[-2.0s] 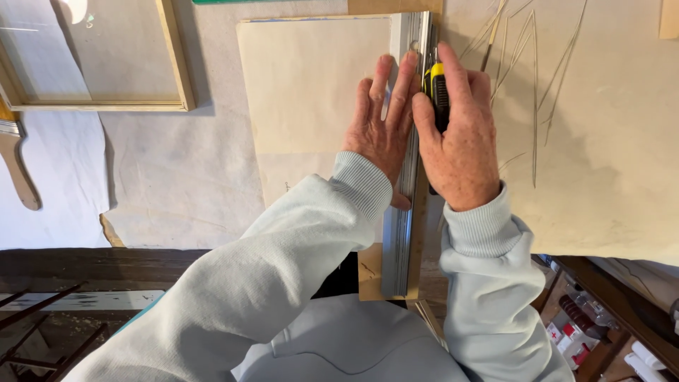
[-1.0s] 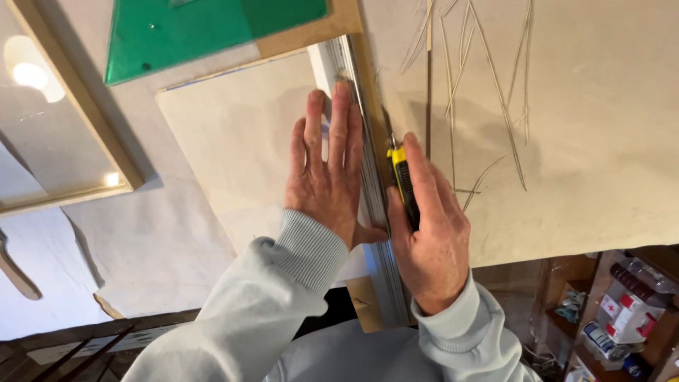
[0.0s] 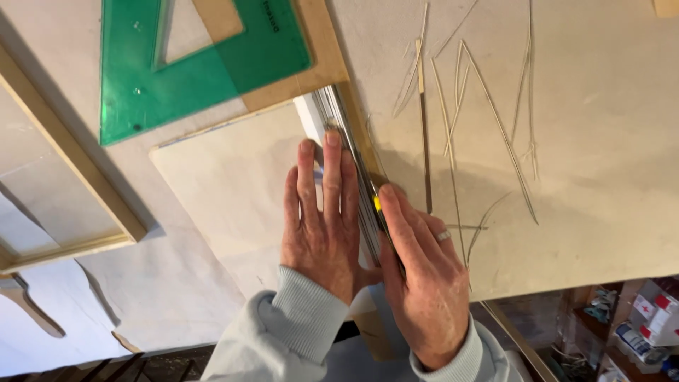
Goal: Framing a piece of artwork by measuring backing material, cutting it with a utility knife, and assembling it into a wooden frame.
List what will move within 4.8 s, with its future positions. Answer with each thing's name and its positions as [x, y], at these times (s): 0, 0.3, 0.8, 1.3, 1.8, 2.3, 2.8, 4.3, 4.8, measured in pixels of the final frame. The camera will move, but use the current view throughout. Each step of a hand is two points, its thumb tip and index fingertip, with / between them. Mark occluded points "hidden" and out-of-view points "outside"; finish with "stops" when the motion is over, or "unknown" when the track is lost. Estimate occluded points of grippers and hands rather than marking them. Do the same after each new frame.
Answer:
yellow and black utility knife: [386, 228] [383, 228] [378, 219] [375, 213] [377, 213] [375, 209] [374, 205] [372, 217] [374, 228]
left hand: [388, 238]/[344, 152] [385, 234]/[342, 155] [360, 214]/[346, 170] [356, 216]/[345, 173] [378, 219]/[346, 158] [387, 225]/[344, 155] [387, 247]/[343, 142] [388, 246]/[340, 137] [389, 246]/[339, 137]
right hand: [384, 245]/[381, 195] [382, 245]/[379, 193] [373, 232]/[375, 190] [373, 232]/[372, 187] [374, 232]/[371, 189] [375, 232]/[370, 186] [379, 230]/[376, 180] [379, 244]/[370, 194] [384, 255]/[372, 203]

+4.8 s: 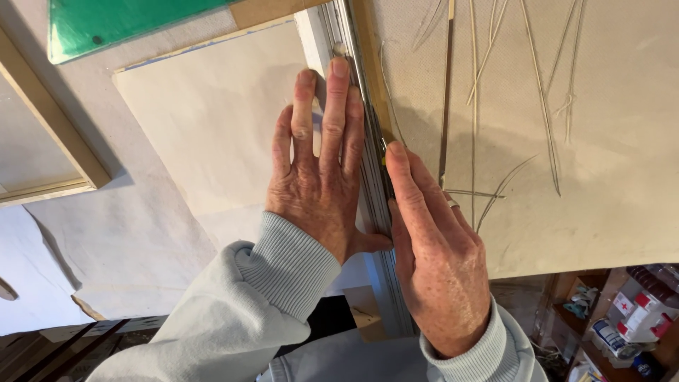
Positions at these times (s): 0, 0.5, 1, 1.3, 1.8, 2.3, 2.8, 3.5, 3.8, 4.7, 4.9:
yellow and black utility knife: [389, 186] [391, 197] [392, 206] [392, 210] [392, 220] [393, 231] [393, 241] [396, 259] [397, 265] [401, 278] [402, 280]
metal ruler: [369, 178] [368, 175] [368, 172] [368, 170] [366, 166] [364, 158] [361, 148] stops
left hand: [397, 217]/[353, 82] [397, 217]/[354, 84] [394, 214]/[353, 82] [392, 217]/[351, 81] [392, 217]/[350, 79] [388, 208]/[350, 71] [390, 207]/[342, 65] [383, 211]/[338, 69] [377, 209]/[339, 69] stops
right hand: [396, 221]/[391, 153] [398, 231]/[396, 168] [398, 237]/[397, 176] [397, 240]/[396, 184] [396, 246]/[398, 192] [396, 253]/[398, 204] [397, 263]/[399, 216] [401, 287]/[401, 241] [401, 291]/[404, 250] [403, 308]/[407, 269] [405, 311]/[409, 270]

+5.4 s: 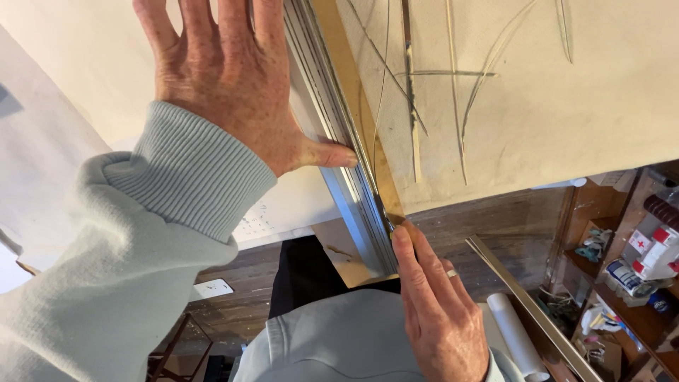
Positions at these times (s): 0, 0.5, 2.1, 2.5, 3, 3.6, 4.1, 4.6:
yellow and black utility knife: [394, 240] [398, 248] [496, 179] [483, 101] outside outside outside outside
metal ruler: [314, 66] [313, 66] [331, 88] [338, 103] [322, 89] [316, 82] stops
left hand: [353, 151]/outside [354, 148]/outside [383, 172]/outside [391, 179]/outside [381, 139]/outside [339, 89]/outside [348, 88]/outside [364, 103]/outside
right hand: [402, 282]/[400, 232] [406, 288]/[402, 241] [483, 148]/[466, 159] [443, 92]/[487, 49] [340, 36]/outside [317, 18]/outside [319, 41]/outside [326, 49]/outside

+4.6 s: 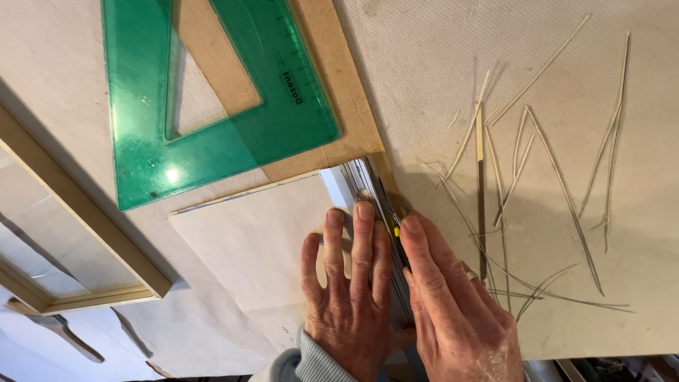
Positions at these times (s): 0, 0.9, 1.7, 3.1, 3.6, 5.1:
yellow and black utility knife: [403, 257] [407, 268] [411, 274] [416, 277] [486, 328] [478, 262]
metal ruler: [396, 286] [392, 279] [392, 275] [393, 270] [397, 275] [399, 281]
left hand: [428, 291]/[385, 224] [432, 298]/[379, 218] [438, 298]/[379, 218] [438, 274]/[375, 204] [432, 330]/[381, 213] [432, 330]/[384, 217]
right hand: [408, 286]/[410, 230] [414, 297]/[411, 250] [416, 309]/[415, 263] [429, 326]/[419, 274] [465, 334]/[497, 302] [434, 261]/[481, 210]

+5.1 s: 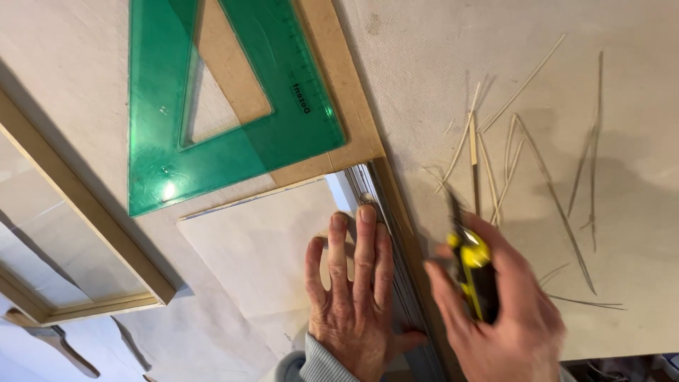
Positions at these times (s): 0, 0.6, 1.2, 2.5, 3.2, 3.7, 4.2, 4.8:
yellow and black utility knife: [475, 271] [443, 233] [515, 198] [393, 246] [394, 246] [395, 251] [438, 275] [417, 257]
thin paper offcut strip: hidden [407, 222] hidden [510, 106] stops
left hand: [432, 340]/[385, 229] [434, 343]/[387, 230] [430, 349]/[387, 227] [412, 282]/[389, 232] [422, 295]/[384, 228] [420, 289]/[383, 226] [430, 328]/[382, 224] [432, 307]/[388, 228]
right hand: [433, 271]/[476, 221] [422, 245]/[447, 205] [483, 198]/[530, 167] [395, 271]/[391, 208] [398, 275]/[389, 207] [403, 277]/[392, 215] [424, 286]/[426, 226] [411, 270]/[412, 212]

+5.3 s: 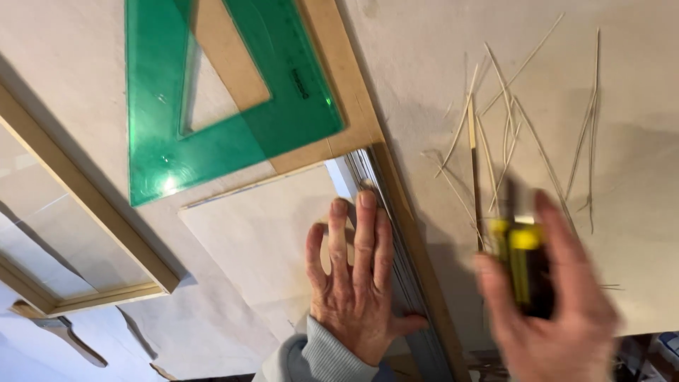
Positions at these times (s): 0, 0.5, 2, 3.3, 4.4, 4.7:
yellow and black utility knife: [524, 263] [626, 371] outside stops
metal ruler: [400, 274] [387, 248] [436, 292] outside outside hidden
cream paper sheet: [291, 271] [291, 271] [352, 290] outside [670, 354] [670, 354]
street scene painting: hidden hidden hidden [342, 310] [325, 296] [348, 302]
left hand: [431, 330]/[386, 214] [440, 303]/[371, 183] [333, 306]/[279, 280] [521, 302]/[487, 256] [302, 323]/[251, 293] [285, 297]/[266, 277]
right hand: [485, 267]/[544, 200] [571, 350]/[587, 354] [444, 377]/[475, 353] [509, 377]/outside [416, 376]/[435, 342] [446, 380]/[444, 345]

